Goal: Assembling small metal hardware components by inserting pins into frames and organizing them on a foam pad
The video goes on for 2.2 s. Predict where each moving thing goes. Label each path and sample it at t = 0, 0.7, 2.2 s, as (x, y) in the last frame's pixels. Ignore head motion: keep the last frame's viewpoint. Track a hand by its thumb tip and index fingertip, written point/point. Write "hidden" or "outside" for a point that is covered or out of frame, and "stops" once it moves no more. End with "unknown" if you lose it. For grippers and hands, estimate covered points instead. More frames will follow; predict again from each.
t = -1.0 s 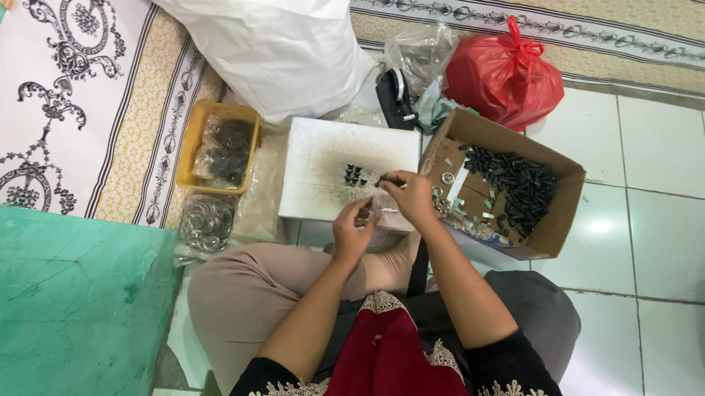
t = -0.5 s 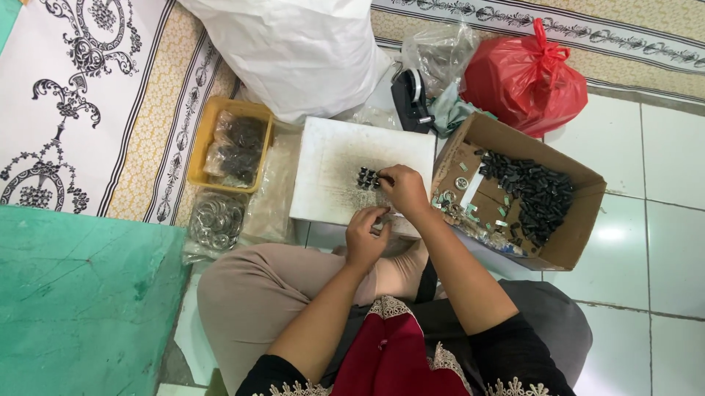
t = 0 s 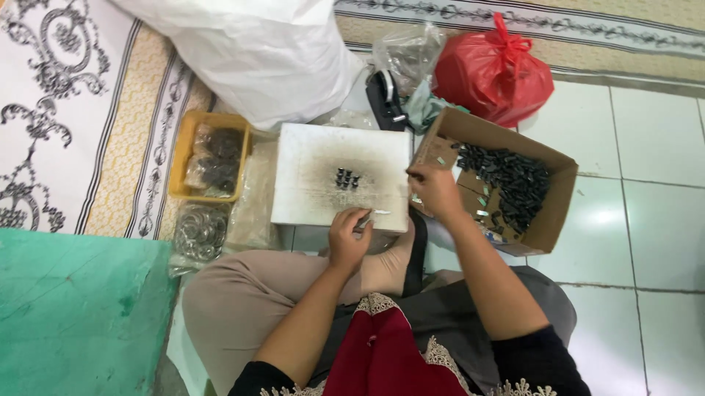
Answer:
left hand: (369, 221)/(369, 210) (475, 214)/(483, 211) (460, 204)/(460, 196)
right hand: (412, 183)/(409, 171) (466, 234)/(466, 234) (482, 210)/(481, 201)

